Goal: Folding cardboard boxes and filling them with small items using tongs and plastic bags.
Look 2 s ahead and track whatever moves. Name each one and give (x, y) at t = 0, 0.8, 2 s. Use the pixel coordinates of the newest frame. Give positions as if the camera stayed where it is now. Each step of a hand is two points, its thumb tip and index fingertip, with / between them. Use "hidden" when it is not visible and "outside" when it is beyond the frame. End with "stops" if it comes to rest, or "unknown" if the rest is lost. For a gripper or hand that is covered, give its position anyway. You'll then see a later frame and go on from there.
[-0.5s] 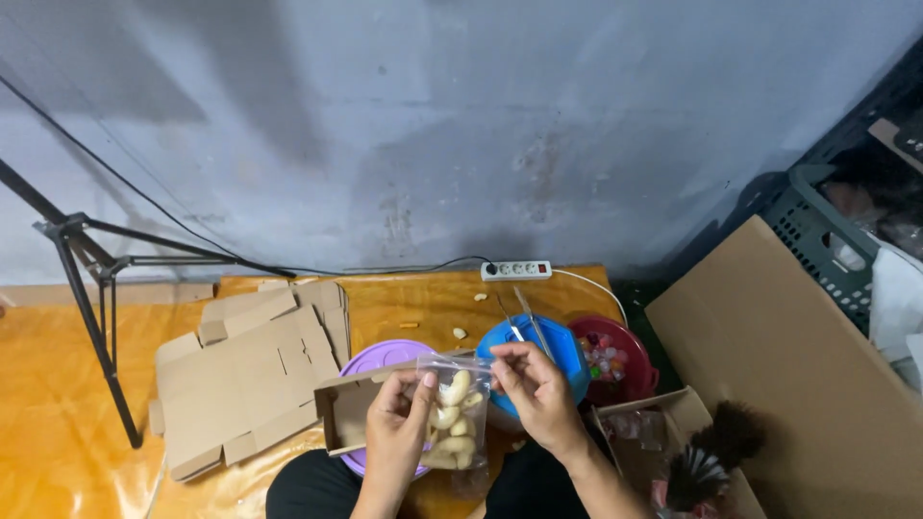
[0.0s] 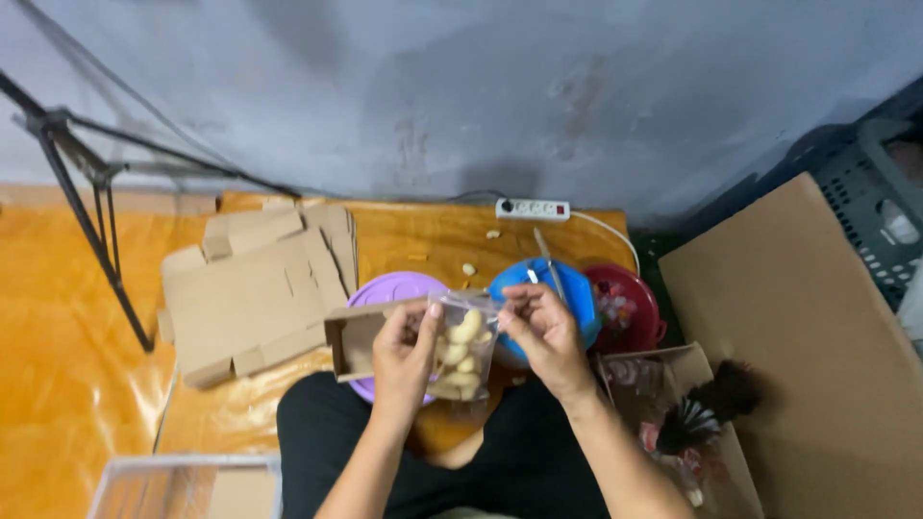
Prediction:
small clear plastic bag of cashew-shaped snacks: (460, 350) (432, 340) (369, 349)
left hand: (435, 309)/(440, 309) (411, 312)/(416, 311) (353, 389)/(354, 377)
right hand: (502, 313)/(507, 290) (458, 324)/(455, 315) (403, 354)/(417, 334)

